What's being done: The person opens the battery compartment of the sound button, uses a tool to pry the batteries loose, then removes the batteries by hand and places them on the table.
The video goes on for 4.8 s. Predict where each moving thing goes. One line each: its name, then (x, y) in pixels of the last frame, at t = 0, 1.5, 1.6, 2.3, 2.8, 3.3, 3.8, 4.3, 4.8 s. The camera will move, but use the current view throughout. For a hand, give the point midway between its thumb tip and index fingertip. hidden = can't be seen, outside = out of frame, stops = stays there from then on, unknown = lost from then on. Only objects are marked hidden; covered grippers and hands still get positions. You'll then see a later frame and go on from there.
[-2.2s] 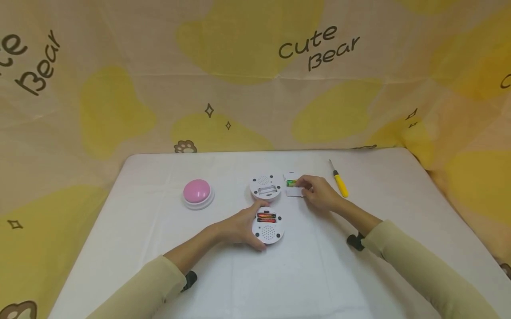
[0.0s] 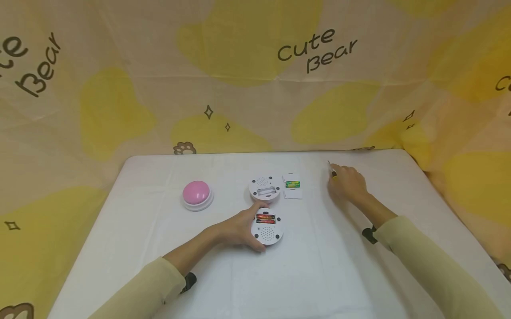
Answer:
yellow-handled screwdriver: (335, 175) (326, 175) (324, 174) (310, 192) (307, 199) (303, 208) (299, 210) stops
right hand: (329, 171) (320, 176) (319, 176) (304, 193) (302, 201) (297, 211) (294, 213) stops

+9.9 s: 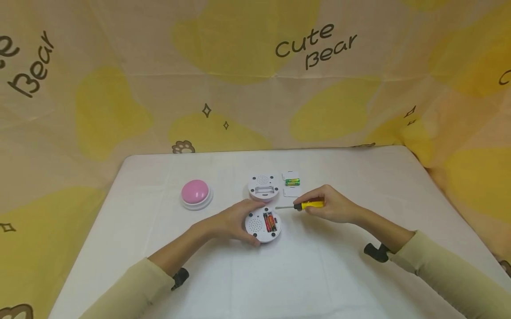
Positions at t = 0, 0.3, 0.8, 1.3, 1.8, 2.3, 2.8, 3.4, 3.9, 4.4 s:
yellow-handled screwdriver: (302, 206) (300, 208) (299, 209) (298, 213) (298, 214) (298, 215) stops
red battery: (272, 222) (272, 222) (271, 228) stops
right hand: (297, 207) (297, 209) (295, 211) (292, 214) (292, 217) (292, 219) stops

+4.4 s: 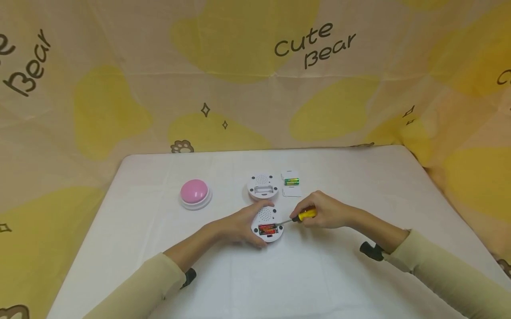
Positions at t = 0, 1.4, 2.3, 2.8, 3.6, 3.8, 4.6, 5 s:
yellow-handled screwdriver: (299, 218) (301, 220) (302, 219) (303, 218) (302, 219) (302, 218) (309, 203) (322, 176)
right hand: (293, 222) (295, 223) (296, 222) (297, 221) (296, 222) (296, 222) (303, 205) (319, 177)

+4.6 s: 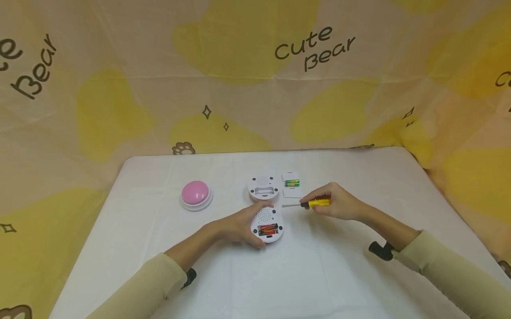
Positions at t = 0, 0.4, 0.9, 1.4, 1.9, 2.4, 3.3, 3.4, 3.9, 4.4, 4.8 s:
yellow-handled screwdriver: (309, 204) (322, 177) (333, 175) (331, 176) (329, 178) (330, 179) (333, 182) stops
right hand: (303, 205) (319, 178) (330, 174) (328, 178) (326, 183) (326, 178) (283, 205) (280, 207) (273, 217) (270, 222) (270, 223)

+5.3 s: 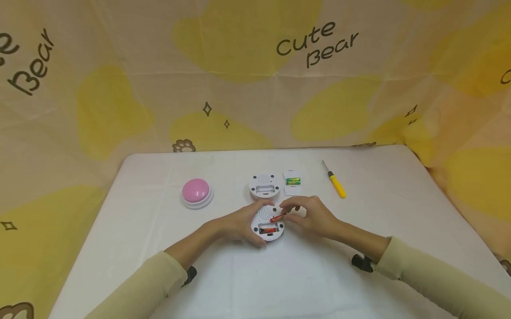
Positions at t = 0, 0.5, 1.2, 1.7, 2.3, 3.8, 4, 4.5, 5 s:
red battery: (277, 218) (292, 199) stops
right hand: (279, 214) (294, 194) (295, 195) (295, 196) (294, 197) (264, 232) (264, 232) stops

